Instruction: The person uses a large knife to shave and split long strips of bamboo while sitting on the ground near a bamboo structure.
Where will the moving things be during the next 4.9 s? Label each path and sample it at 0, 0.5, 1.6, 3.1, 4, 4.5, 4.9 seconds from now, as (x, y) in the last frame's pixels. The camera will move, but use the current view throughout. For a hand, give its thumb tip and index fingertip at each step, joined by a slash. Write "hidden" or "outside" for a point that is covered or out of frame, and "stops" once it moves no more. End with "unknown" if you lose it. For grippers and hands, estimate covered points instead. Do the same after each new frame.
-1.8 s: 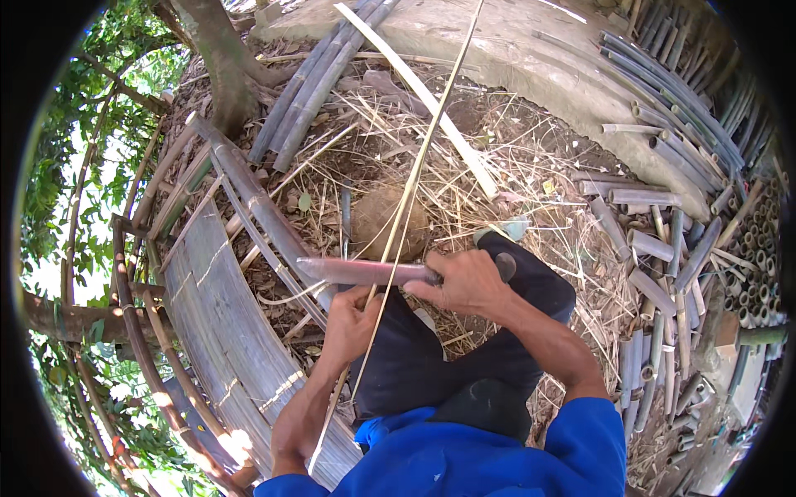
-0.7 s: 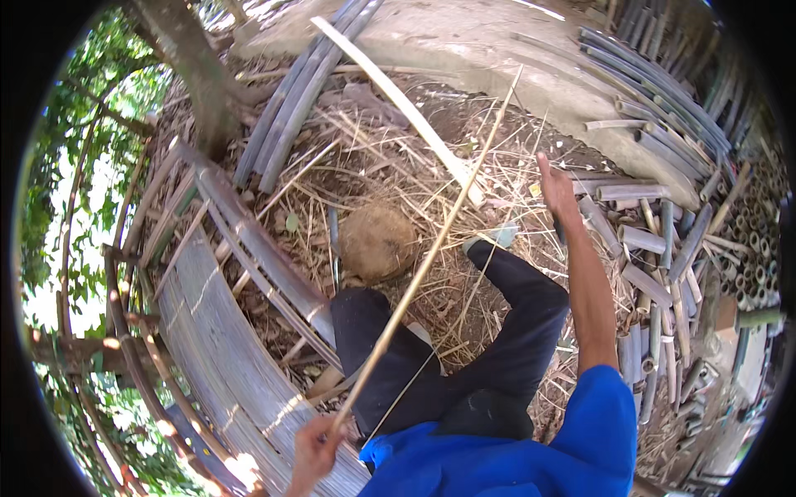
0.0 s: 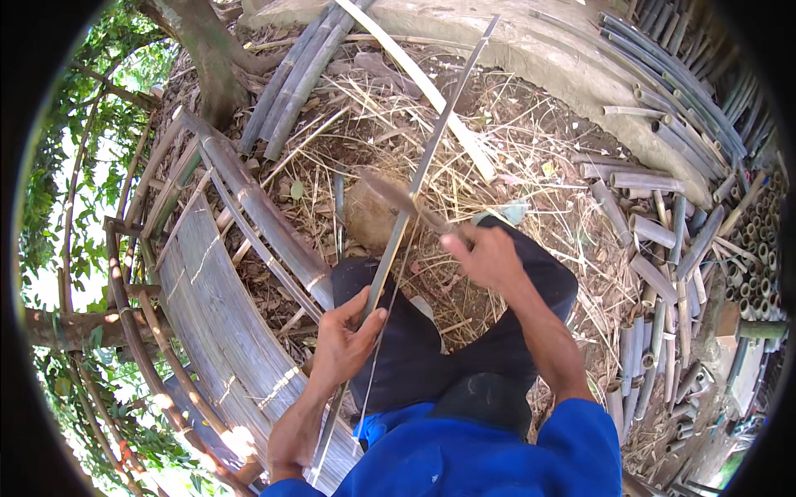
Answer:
large knife with dark handle: (425, 215) (445, 214) (402, 229) (507, 131) (387, 280) (516, 141) (508, 149)
long thin bamboo strip: (398, 236) (406, 246) (389, 235) (414, 245) (384, 244) (427, 255) (363, 277)
left hand: (384, 311)/(382, 288) (362, 365)/(357, 346) (374, 324)/(382, 301) (350, 417)/(356, 403) (363, 316)/(376, 304) (338, 416)/(344, 408) (235, 406)/(233, 394)
right hand: (437, 249)/(458, 254) (455, 231)/(476, 229) (426, 253)/(450, 247) (502, 136)/(518, 161) (417, 260)/(442, 252) (516, 150)/(531, 175) (481, 148)/(479, 162)

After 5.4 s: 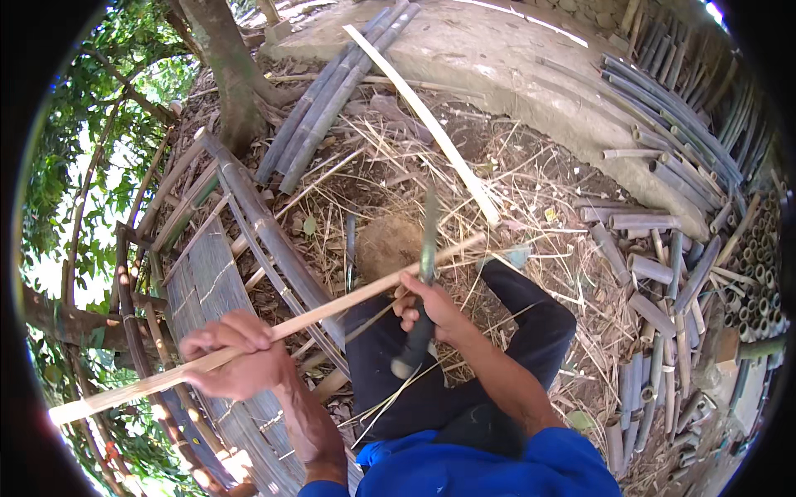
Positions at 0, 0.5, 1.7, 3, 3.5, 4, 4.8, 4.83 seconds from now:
large knife with dark handle: (427, 267) (399, 302) (374, 314) (408, 298) (411, 276) (357, 344) (425, 278) (425, 277)
long thin bamboo strip: (292, 326) (297, 339) (345, 347) (345, 368) (350, 364) (356, 344) (352, 348) (351, 339)
left hand: (179, 375)/(205, 332) (170, 458)/(196, 406) (271, 486)/(301, 432) outside/(262, 485) (294, 439)/(272, 443) (333, 396)/(321, 404) (326, 415)/(318, 433) (337, 396)/(327, 418)
right hand: (401, 282)/(398, 294) (420, 324)/(419, 314) (399, 333)/(405, 316) (417, 311)/(422, 297) (426, 296)/(436, 290) (403, 340)/(408, 329) (444, 303)/(448, 293) (443, 301)/(447, 292)

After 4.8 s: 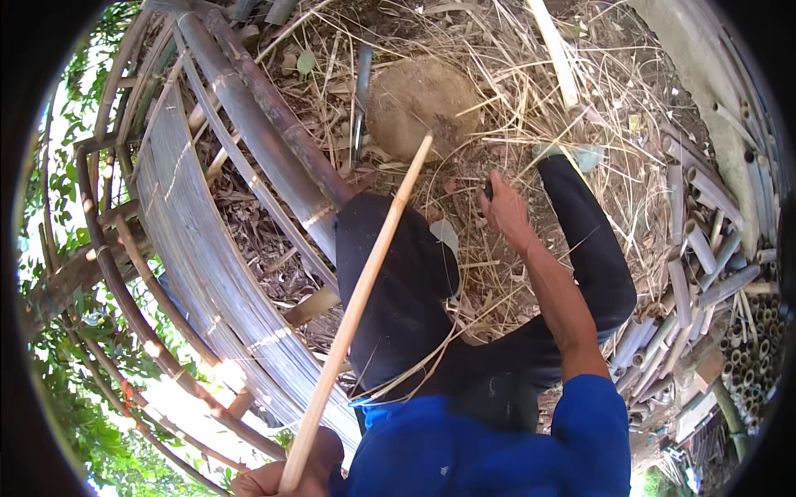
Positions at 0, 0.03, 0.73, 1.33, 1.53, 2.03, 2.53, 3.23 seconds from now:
large knife with dark handle: (463, 155) (463, 153) (352, 233) (445, 150) (441, 146) (339, 283) (364, 222) (446, 143)
long thin bamboo strip: (346, 329) (343, 337) (329, 342) (340, 323) (332, 330) (342, 352) (338, 340) (256, 319)
left hand: (318, 480)/(310, 486) (331, 491)/(320, 487) outside outside outside outside outside outside/(172, 496)
right hand: (482, 196)/(490, 184) (483, 194)/(490, 181) (415, 260)/(431, 245) (455, 182)/(467, 178) (456, 183)/(472, 179) (410, 290)/(421, 270) (427, 248)/(442, 239) (455, 187)/(479, 180)

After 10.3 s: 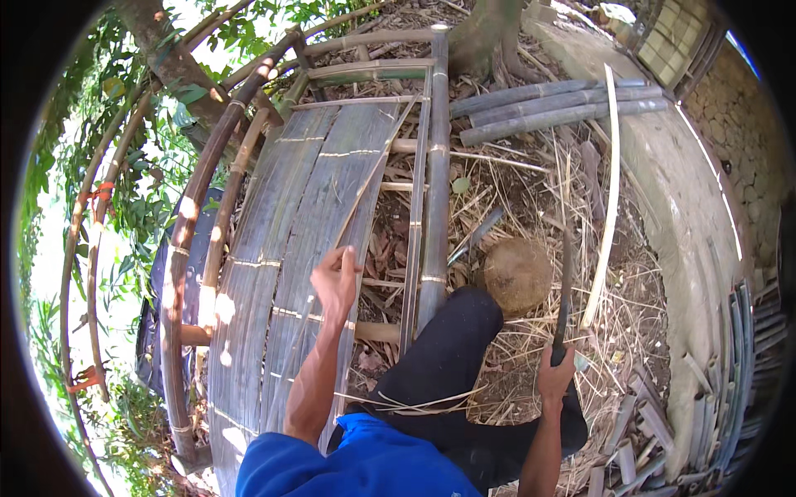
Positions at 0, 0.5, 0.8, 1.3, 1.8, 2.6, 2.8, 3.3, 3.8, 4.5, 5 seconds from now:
large knife with dark handle: (565, 298) (543, 298) (533, 311) (519, 302) (535, 310) (531, 308) (511, 267) (401, 162) (394, 140) (389, 140) (391, 117)
long thin bamboo strip: (346, 230) (321, 237) (331, 229) (365, 214) (366, 217) (373, 234) (373, 226) (383, 217) (389, 227) (386, 221) (388, 212)
left hand: (339, 249)/(337, 245) (295, 292)/(286, 296) (317, 266)/(315, 271) (360, 209)/(363, 215) (365, 209)/(368, 218) (383, 214)/(384, 230) (378, 213)/(379, 228) (383, 235)/(388, 238) (376, 381)/(383, 373) (377, 375)/(385, 368) (362, 366)/(371, 353)
right hand: (548, 345)/(555, 347) (534, 348)/(546, 347) (524, 351)/(535, 348) (512, 341)/(524, 339) (526, 350)/(537, 351) (522, 344)/(533, 343) (503, 305)/(513, 306) (389, 201)/(405, 204) (383, 171)/(391, 167) (382, 171)/(388, 168) (387, 152)/(392, 152)

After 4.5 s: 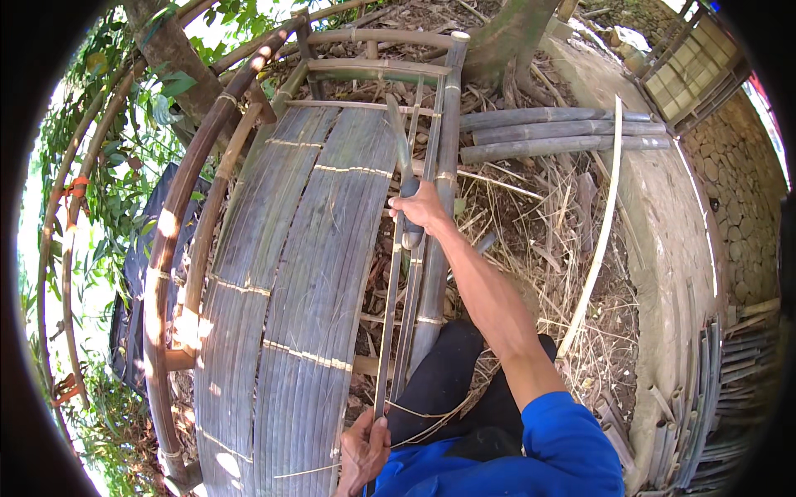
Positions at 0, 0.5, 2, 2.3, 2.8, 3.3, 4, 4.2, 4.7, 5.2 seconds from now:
large knife with dark handle: (405, 168) (412, 144) (396, 261) (408, 277) (446, 360) (548, 293) (677, 305) (665, 330) (628, 372) (616, 358)
long thin bamboo strip: (396, 261) (400, 256) (396, 304) (387, 316) (391, 275) stops
long thin bamboo strip: (367, 267) (367, 267) (367, 267) (367, 267) (367, 267) (367, 267) (367, 267) (367, 267) (351, 289) (322, 265)
thin curled bamboo shavings: (433, 422) (433, 422) (433, 422) (433, 422) (428, 434) (398, 395) hidden hidden hidden hidden
left hand: (383, 421)/(388, 411) (377, 424)/(383, 408) (385, 418)/(368, 396) (375, 419)/(366, 409) (405, 454)/(400, 437) (395, 443)/(368, 419) (564, 363)/(566, 358) (481, 300)/(467, 286) (345, 316)/(337, 308) (364, 240)/(365, 249)
right hand: (394, 202)/(400, 198) (403, 184)/(408, 183) (439, 294)/(442, 276) (426, 326)/(426, 315) (471, 426)/(476, 387) (535, 348)/(547, 341) (646, 327)/(655, 322) (631, 352)/(638, 348) (593, 390)/(599, 387) (581, 372)/(582, 375)

